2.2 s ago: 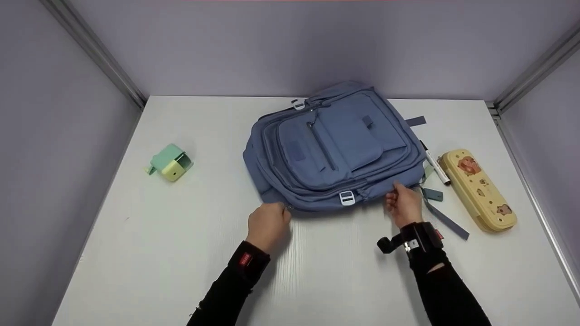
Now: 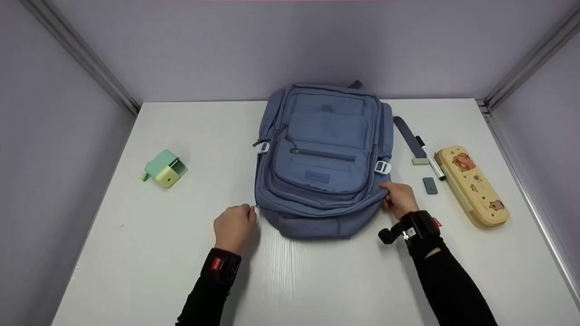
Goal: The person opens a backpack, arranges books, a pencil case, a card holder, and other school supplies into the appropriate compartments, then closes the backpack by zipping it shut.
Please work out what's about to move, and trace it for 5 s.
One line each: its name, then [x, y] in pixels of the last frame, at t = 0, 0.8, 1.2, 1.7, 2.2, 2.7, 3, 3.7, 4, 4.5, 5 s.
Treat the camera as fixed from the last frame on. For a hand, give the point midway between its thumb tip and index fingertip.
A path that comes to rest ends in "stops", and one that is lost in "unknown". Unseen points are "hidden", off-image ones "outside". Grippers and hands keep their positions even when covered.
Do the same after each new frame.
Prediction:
blue backpack: hidden [322, 160] [322, 160] [324, 163] [324, 160] [324, 160] [324, 160] [324, 160] [324, 160] [319, 162] [310, 165]

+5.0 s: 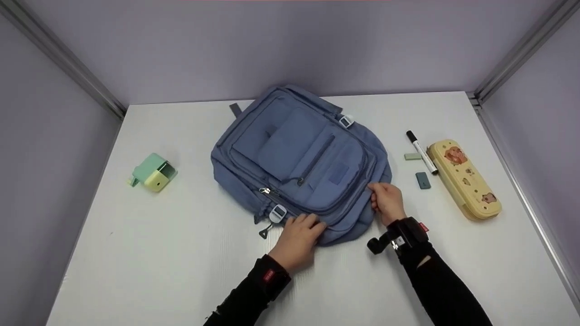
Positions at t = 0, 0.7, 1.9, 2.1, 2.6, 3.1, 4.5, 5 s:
left hand: [316, 233] [264, 194] [265, 211] stops
right hand: [368, 188] [360, 205] [352, 196] [311, 207] [286, 209] [298, 209] [368, 196] [372, 193]

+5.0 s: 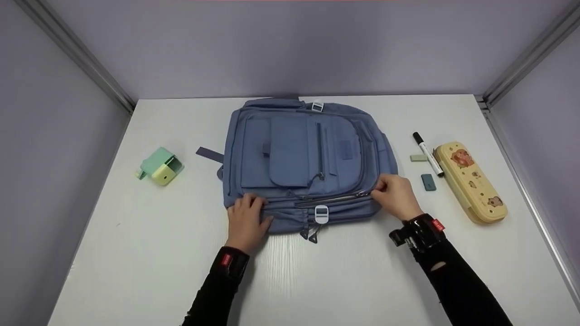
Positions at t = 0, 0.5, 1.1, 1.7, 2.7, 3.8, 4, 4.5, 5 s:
left hand: [268, 211] [267, 211] [310, 210] [355, 205] [301, 220] [335, 217] [337, 215] [329, 222] [312, 226]
right hand: [377, 193] [403, 188] [399, 190] [397, 192] [402, 191] [397, 195] [393, 195] [390, 196] [386, 186]

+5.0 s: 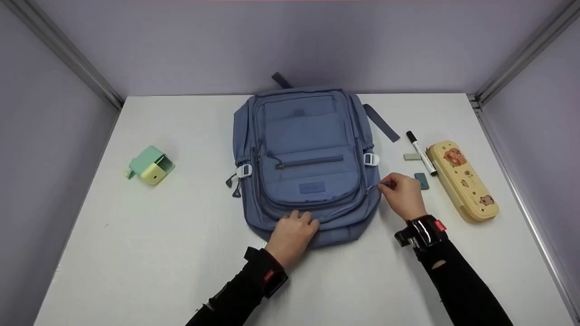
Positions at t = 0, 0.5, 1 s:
right hand: [379, 185] [375, 148] unknown

